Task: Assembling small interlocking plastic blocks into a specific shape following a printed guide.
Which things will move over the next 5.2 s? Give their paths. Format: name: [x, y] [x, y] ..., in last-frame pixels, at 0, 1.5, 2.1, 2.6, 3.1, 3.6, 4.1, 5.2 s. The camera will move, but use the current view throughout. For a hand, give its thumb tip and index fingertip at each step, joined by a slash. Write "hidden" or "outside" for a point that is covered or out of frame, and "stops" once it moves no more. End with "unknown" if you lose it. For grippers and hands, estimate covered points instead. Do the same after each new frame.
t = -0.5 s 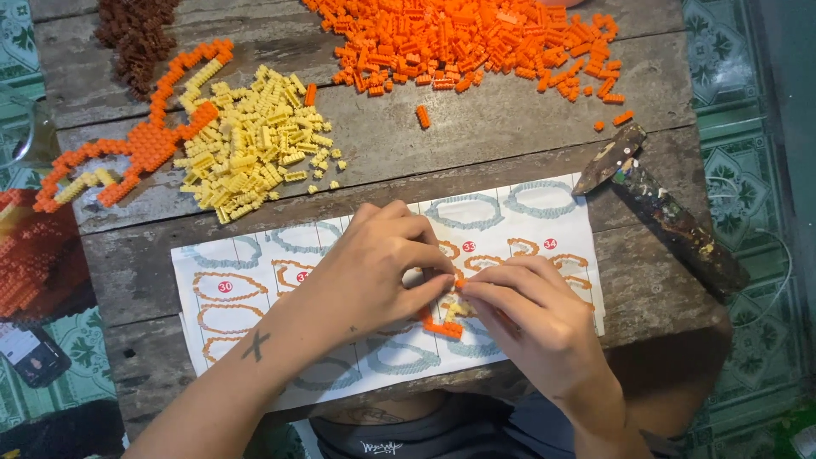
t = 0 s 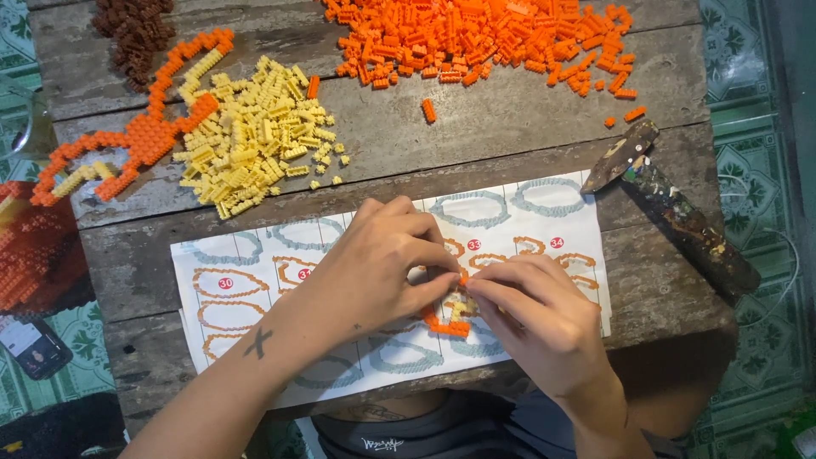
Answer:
small orange and yellow block assembly: [453, 312] [468, 306] [476, 306] [495, 304] [488, 317] [490, 314] [487, 314] [460, 311]
single orange block: [428, 111] [428, 111] [517, 211] [583, 287] [558, 274] [561, 273] [555, 286] [468, 288]
left hand: [459, 279]/[455, 275] [437, 258]/[431, 257] [435, 299]/[425, 290] [458, 297]/[466, 297] [459, 301]/[468, 304] [456, 305]/[470, 303] [453, 303]/[469, 304] [447, 299]/[466, 303]
right hand: [473, 291]/[474, 287] [458, 145]/[452, 132] [480, 162]/[469, 155] [581, 293]/[581, 288] [552, 286]/[557, 278] [555, 285]/[557, 277] [552, 297]/[559, 288] [471, 300]/[476, 296]

